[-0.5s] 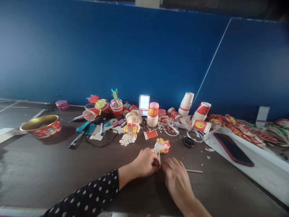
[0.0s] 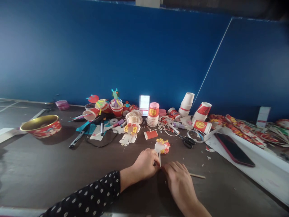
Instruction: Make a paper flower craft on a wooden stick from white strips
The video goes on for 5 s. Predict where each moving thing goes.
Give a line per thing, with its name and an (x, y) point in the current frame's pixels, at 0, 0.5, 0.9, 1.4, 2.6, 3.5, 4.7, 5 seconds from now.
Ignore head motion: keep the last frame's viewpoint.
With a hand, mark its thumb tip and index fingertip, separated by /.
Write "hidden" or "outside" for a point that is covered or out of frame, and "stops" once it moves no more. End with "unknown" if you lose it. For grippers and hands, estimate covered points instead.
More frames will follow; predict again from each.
thin wooden stick: (192, 175) (192, 175) (190, 172) (186, 169) (186, 167) (187, 165) (189, 162) (188, 161)
left hand: (158, 166)/(160, 170) (158, 166)/(160, 169) (157, 165)/(159, 168) (154, 159)/(157, 161) (159, 161)/(160, 165) (153, 159)/(156, 160) (161, 156)/(158, 160) (161, 155)/(159, 160)
right hand: (170, 169)/(163, 171) (170, 175)/(161, 170) (169, 173)/(161, 172) (167, 171)/(160, 166) (167, 175)/(161, 165) (166, 170)/(160, 160) (168, 162)/(162, 158) (167, 164)/(161, 157)

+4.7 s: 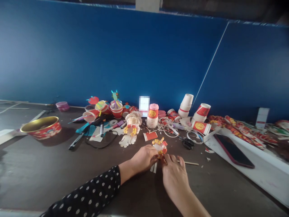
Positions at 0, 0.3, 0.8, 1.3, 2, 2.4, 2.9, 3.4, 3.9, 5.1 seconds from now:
left hand: (160, 157)/(157, 161) (160, 156)/(158, 162) (159, 157)/(157, 159) (160, 156)/(158, 163) (160, 156)/(158, 157) (163, 153)/(160, 155) (162, 153)/(162, 154) (158, 153)/(158, 158) stops
right hand: (167, 164)/(161, 159) (166, 166)/(160, 158) (165, 166)/(159, 158) (166, 166)/(160, 156) (168, 160)/(162, 156) (168, 160)/(163, 158) (178, 157)/(172, 160) (164, 151)/(159, 150) (165, 154)/(160, 155) (163, 152)/(157, 149)

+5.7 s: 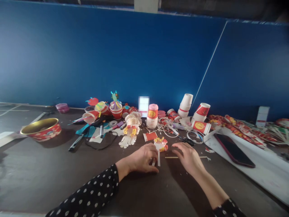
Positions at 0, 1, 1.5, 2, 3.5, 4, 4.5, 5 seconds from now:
thin wooden stick: (186, 157) (196, 170) (197, 171) (191, 164) (187, 169) (186, 167) (188, 168) (190, 167)
left hand: (160, 173)/(156, 165) (162, 169)/(158, 164) (160, 167)/(157, 167) (158, 164)/(159, 167) (156, 167)/(159, 170) stops
right hand: (175, 150)/(172, 147) (169, 163)/(167, 168) (169, 164)/(167, 169) (165, 166)/(163, 170) (167, 174)/(162, 175) (166, 172)/(162, 174) (168, 171)/(162, 172) (167, 166)/(163, 172)

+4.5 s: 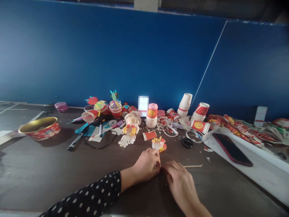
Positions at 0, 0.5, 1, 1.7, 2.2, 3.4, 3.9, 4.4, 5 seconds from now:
thin wooden stick: (187, 166) (189, 166) (189, 167) (184, 164) (185, 162) (181, 161) (185, 160) (186, 159) (185, 157)
left hand: (159, 167)/(159, 169) (157, 166)/(159, 167) (157, 164)/(158, 167) (153, 160)/(157, 162) (159, 161)/(157, 163) (151, 157)/(155, 160) (155, 157)/(157, 159) (158, 154)/(157, 160) (156, 153)/(157, 154)
right hand: (167, 170)/(161, 171) (166, 165)/(163, 171) (166, 166)/(162, 169) (165, 166)/(160, 166) (165, 163)/(160, 163) (165, 168)/(159, 161) (164, 161)/(160, 159) (167, 164)/(159, 157) (165, 160)/(160, 154)

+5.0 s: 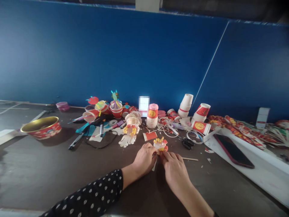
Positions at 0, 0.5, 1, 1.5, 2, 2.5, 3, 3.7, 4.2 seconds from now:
left hand: (157, 154)/(157, 155) (161, 151)/(161, 155) (161, 151)/(160, 153) (160, 151)/(157, 155) (158, 152)/(158, 154) (157, 151)/(156, 155) (157, 151)/(156, 155) (156, 154)/(158, 150) (158, 169)/(157, 165)
right hand: (165, 161)/(160, 155) (167, 160)/(160, 154) (167, 154)/(163, 158) (169, 154)/(166, 156) (169, 153)/(163, 149) (162, 151)/(156, 151) (160, 151)/(155, 154) stops

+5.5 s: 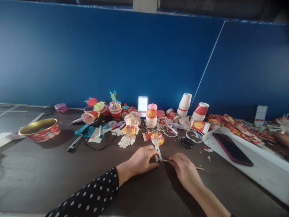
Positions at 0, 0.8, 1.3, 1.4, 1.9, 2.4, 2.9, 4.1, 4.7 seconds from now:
red and yellow paper flower with white strips: (157, 140) (160, 144) (161, 145) (161, 145) (160, 145) (159, 145) (160, 145) stops
thin wooden stick: (181, 164) (182, 161) (183, 164) (183, 164) (189, 164) (187, 165) (188, 163) (190, 170) (191, 174)
left hand: (160, 165)/(158, 158) (161, 169)/(159, 164) (163, 171)/(159, 166) (163, 170)/(158, 166) (157, 162)/(159, 166) (160, 167)/(158, 166) (161, 166)/(158, 168) (160, 167)/(161, 167) (156, 168)/(160, 168)
right hand: (173, 159)/(170, 164) (172, 159)/(168, 162) (171, 162)/(168, 165) (171, 162)/(167, 165) (162, 168)/(160, 168) (164, 164)/(163, 168) (166, 164)/(163, 167) (164, 166)/(164, 171) (164, 166)/(163, 171)

